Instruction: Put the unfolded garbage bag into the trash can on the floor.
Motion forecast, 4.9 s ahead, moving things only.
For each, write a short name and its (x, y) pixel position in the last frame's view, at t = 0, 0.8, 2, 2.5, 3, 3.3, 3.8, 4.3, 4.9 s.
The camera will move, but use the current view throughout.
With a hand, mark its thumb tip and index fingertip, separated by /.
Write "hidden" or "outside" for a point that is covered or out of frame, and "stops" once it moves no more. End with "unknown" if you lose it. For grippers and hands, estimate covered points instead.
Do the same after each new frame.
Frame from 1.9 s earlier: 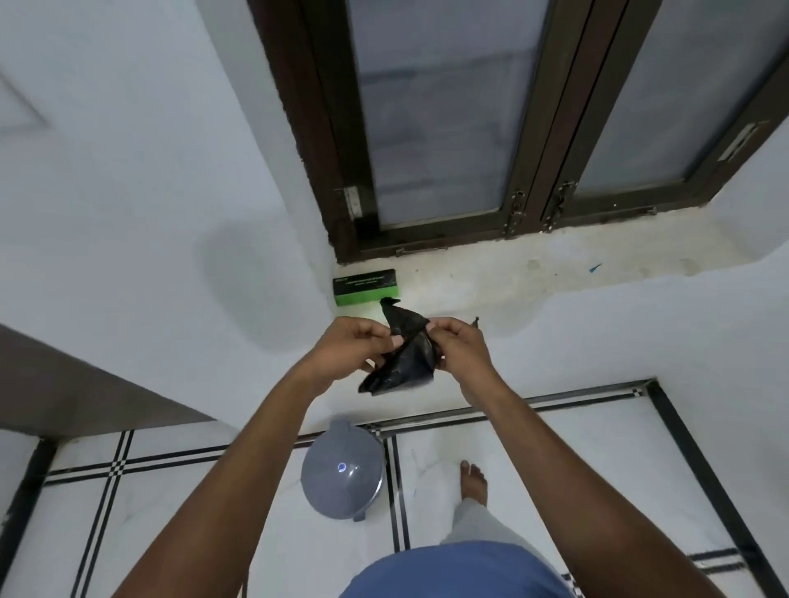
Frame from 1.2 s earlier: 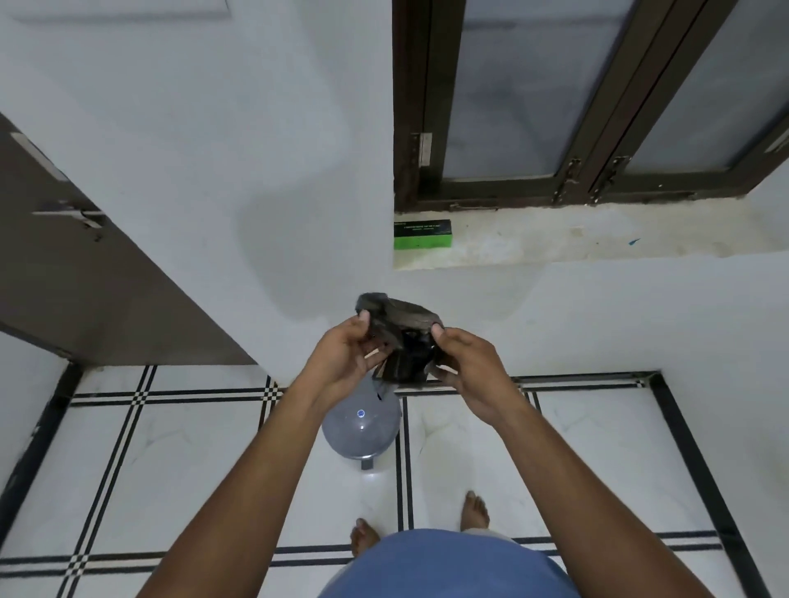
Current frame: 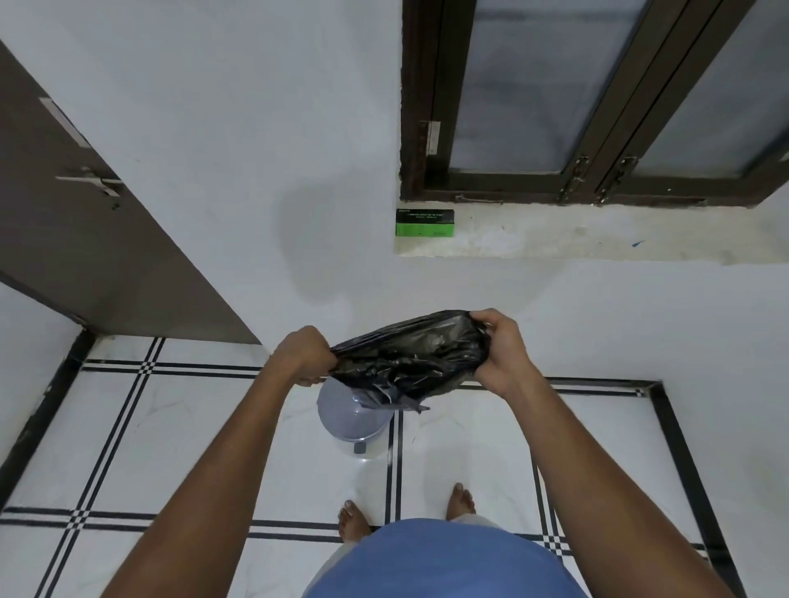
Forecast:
black garbage bag: (409, 356) (358, 405) (402, 358) (405, 362) (394, 375) (386, 397) (368, 421) (349, 403) (363, 389)
left hand: (334, 365)/(324, 372) (339, 375)/(311, 394) (355, 357)/(364, 364) (339, 356)/(346, 353) (344, 349)/(357, 354) (345, 374)/(353, 384) (323, 402)/(331, 416) (340, 399)/(348, 400) (343, 380)/(352, 383)
right hand: (468, 315)/(455, 326) (447, 331)/(421, 352) (447, 343)/(430, 343) (462, 338)/(438, 342) (445, 345)/(427, 357) (427, 376)/(416, 386) (405, 387)/(394, 402) (362, 389)/(354, 402) (377, 381)/(374, 384)

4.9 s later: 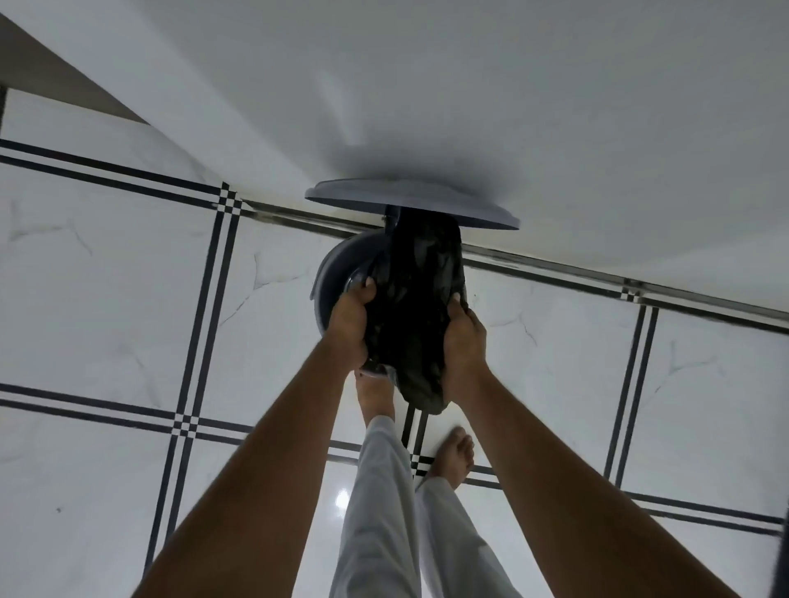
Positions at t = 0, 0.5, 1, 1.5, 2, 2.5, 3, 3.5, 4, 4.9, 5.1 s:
black garbage bag: (414, 306) (389, 317) (391, 283) (390, 299) (390, 307) (392, 300) stops
left hand: (375, 280)/(392, 284) (331, 298)/(333, 304) (298, 239)/(307, 277) (304, 294)/(326, 311) (323, 344)/(343, 330) (312, 237)/(317, 248) (369, 231)/(361, 236) (337, 229)/(349, 254) (316, 265)/(321, 281) (309, 294)/(327, 290) (309, 286)/(323, 285)
right hand: (451, 296)/(439, 295) (449, 290)/(438, 302) (487, 257)/(470, 269) (464, 297)/(456, 314) (451, 329)/(439, 328) (463, 258)/(458, 262) (447, 237)/(447, 252) (468, 248)/(448, 260) (466, 273)/(457, 288) (460, 299)/(459, 294) (462, 284)/(447, 287)

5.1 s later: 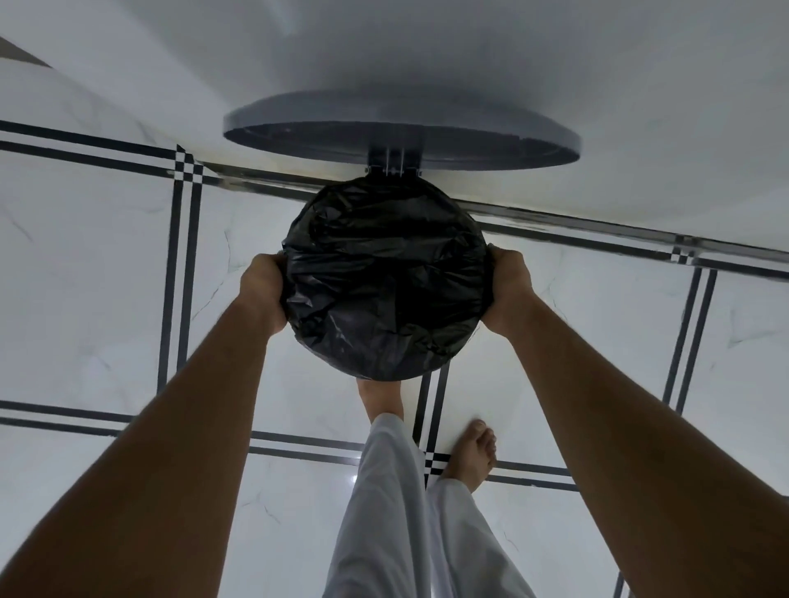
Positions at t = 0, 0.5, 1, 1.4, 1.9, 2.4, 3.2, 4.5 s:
black garbage bag: (386, 276) (374, 265) (380, 272) (377, 276) (384, 282) (384, 281) (395, 287) (379, 278)
left hand: (282, 268)/(302, 265) (423, 286)/(413, 264) (400, 282)/(401, 274) (423, 303)/(390, 262) (409, 287)/(392, 273) (412, 296)/(372, 270) (291, 207)/(293, 199) (252, 218)/(278, 245)
right hand: (480, 254)/(460, 259) (513, 228)/(472, 241) (508, 233)/(483, 243) (510, 237)/(477, 245) (506, 232)/(471, 248) (504, 235)/(466, 251) (510, 256)/(474, 269) (508, 268)/(474, 279)

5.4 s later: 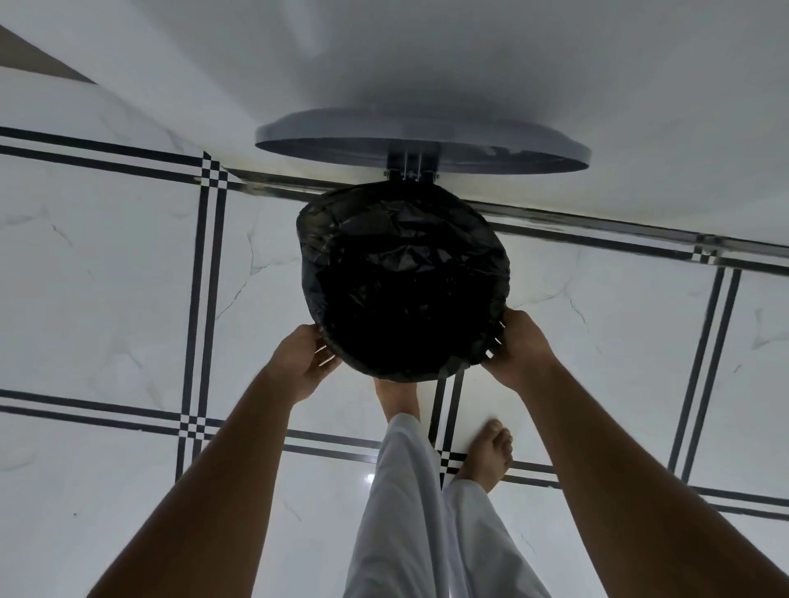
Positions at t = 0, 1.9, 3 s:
black garbage bag: (404, 281) (407, 330) (523, 310)
left hand: (323, 339)/(337, 332) (315, 218)/(332, 204) (393, 360)/(354, 344)
right hand: (491, 318)/(477, 310) (519, 236)/(516, 230) (485, 360)/(501, 348)

